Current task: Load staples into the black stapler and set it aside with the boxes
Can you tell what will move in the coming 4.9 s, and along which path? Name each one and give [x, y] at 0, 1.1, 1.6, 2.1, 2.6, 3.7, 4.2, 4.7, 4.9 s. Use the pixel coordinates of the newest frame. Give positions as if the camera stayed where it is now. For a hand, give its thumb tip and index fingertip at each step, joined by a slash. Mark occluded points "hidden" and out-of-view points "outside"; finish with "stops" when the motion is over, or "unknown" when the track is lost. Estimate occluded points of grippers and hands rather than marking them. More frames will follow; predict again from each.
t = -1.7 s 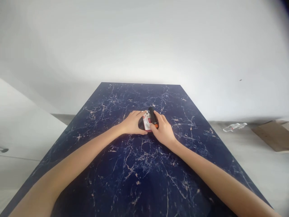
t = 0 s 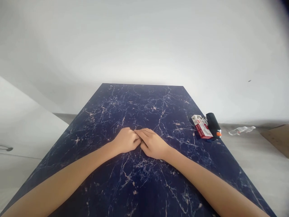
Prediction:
black stapler with orange button: [214, 125] [214, 125] [214, 125] [214, 125] hidden [214, 126] [190, 123] [125, 125] [104, 120]
red and white staple box: [204, 130] [204, 130] [204, 130] [204, 130] [204, 130] [204, 130] [181, 127] [116, 127] [112, 126]
red and white staple box: [203, 135] [203, 135] [203, 135] [203, 135] [203, 135] [203, 135] [180, 133] hidden hidden
small white box with a black product picture: [197, 119] [197, 119] [197, 119] [197, 119] [197, 119] [197, 119] [177, 117] [122, 116] [103, 112]
left hand: [138, 138]/[134, 144] [138, 138]/[134, 144] [138, 138]/[134, 144] [138, 138]/[134, 144] [141, 133]/[144, 125] [142, 134]/[145, 126] [142, 135]/[144, 126] [120, 130]/[123, 119] [103, 126]/[105, 117]
right hand: [143, 142]/[133, 133] [143, 142]/[133, 133] [143, 142]/[133, 132] [142, 142]/[134, 133] [181, 110]/[190, 98] [203, 120]/[203, 113] [184, 121]/[185, 113] [124, 118]/[127, 114] [107, 116]/[109, 113]

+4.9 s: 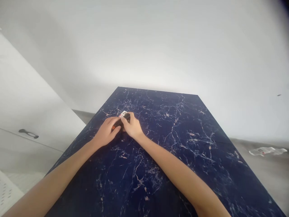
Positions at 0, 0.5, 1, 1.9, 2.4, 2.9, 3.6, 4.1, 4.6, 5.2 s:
black stapler with orange button: [123, 121] [119, 122] [120, 123] [118, 124] [119, 121] [116, 124] [118, 120] [118, 120] [117, 120] [115, 120]
red and white staple box: [131, 128] [122, 122] [115, 118] [115, 118] [115, 118] [112, 119] [113, 113] [124, 128] stops
left hand: [120, 127]/[122, 119] [113, 125]/[118, 116] [117, 128]/[118, 122] [115, 126]/[116, 122] [115, 123]/[115, 118] [109, 123]/[113, 118] [111, 120]/[110, 116] [118, 132]/[121, 129] [116, 124]/[119, 116] [107, 117]/[114, 118]
right hand: [124, 118]/[126, 115] [130, 115]/[126, 115] [137, 120]/[130, 118] [140, 112]/[142, 115] [138, 116]/[137, 115] [126, 126]/[128, 123] [130, 122]/[128, 121] [132, 121]/[127, 121] [132, 123]/[126, 120] [131, 123]/[128, 123]

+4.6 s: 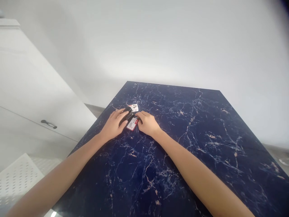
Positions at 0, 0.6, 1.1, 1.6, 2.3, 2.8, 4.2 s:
left hand: [125, 120]/[128, 111] [116, 111]/[122, 113] [116, 112]/[120, 109] [118, 114]/[121, 109] [123, 121]/[126, 112] [160, 149]/[165, 135] [172, 172]/[176, 138]
right hand: [141, 119]/[135, 116] [141, 119]/[137, 119] [135, 123]/[135, 116] [140, 119]/[137, 115] [142, 117]/[138, 113] [159, 138]/[155, 123] [153, 164]/[147, 147]

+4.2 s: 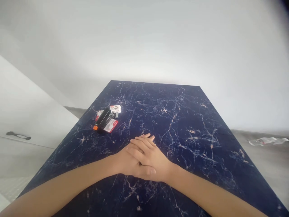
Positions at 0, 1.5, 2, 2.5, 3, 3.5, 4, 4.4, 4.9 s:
black stapler with orange button: [103, 119] [102, 119] [104, 116] [132, 138] [132, 139] [136, 149] [133, 157] [138, 161] [137, 148]
red and white staple box: [111, 125] [111, 125] [111, 125] [111, 125] [114, 126] [126, 147] [126, 147] [126, 148] [126, 141]
red and white staple box: [99, 115] [99, 115] [99, 115] [99, 115] [111, 122] [127, 132] [125, 133] stops
small white box with a black product picture: [116, 109] [116, 109] [116, 109] [116, 109] [123, 112] [138, 133] [139, 130] stops
silver strip of staples: [117, 115] [117, 115] [117, 115] [117, 115] [123, 124] [130, 134] [137, 144] [142, 142] [147, 140]
left hand: [153, 175]/[157, 139] [103, 126]/[96, 125] [98, 124]/[94, 122] [124, 145]/[124, 139] [119, 119]/[123, 112] [125, 149]/[132, 139] [126, 149]/[136, 141] [128, 159]/[133, 153] [130, 154]/[128, 145]
right hand: [134, 169]/[127, 152] [139, 151]/[134, 138] [140, 148]/[135, 134] [144, 141]/[141, 131] [144, 142]/[140, 132] [152, 146]/[145, 144] [148, 145]/[139, 142] [148, 151]/[136, 156] [151, 146]/[147, 145]

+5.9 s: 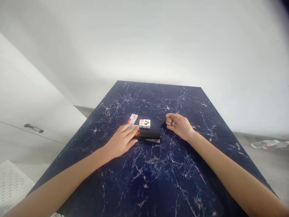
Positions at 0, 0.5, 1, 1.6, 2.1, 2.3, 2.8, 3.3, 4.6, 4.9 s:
silver strip of staples: [161, 138] [168, 147] [177, 160] [168, 154] [160, 150] [170, 133] [164, 136] [164, 137] [156, 151] [157, 149]
left hand: [137, 140]/[141, 128] [136, 138]/[139, 129] [157, 164]/[161, 158] [155, 155]/[157, 153] [154, 156]/[158, 150] [155, 161]/[162, 158] [157, 172]/[166, 178] [158, 174]/[166, 179] [154, 154]/[155, 147] [152, 149]/[151, 143]
right hand: [169, 116]/[167, 118] [172, 140]/[170, 138] [190, 134]/[174, 137] [158, 147]/[157, 150] [167, 149]/[167, 153] [174, 135]/[173, 137] [169, 137]/[169, 139] [169, 137]/[168, 140] [160, 148]/[157, 152] [158, 150]/[154, 151]

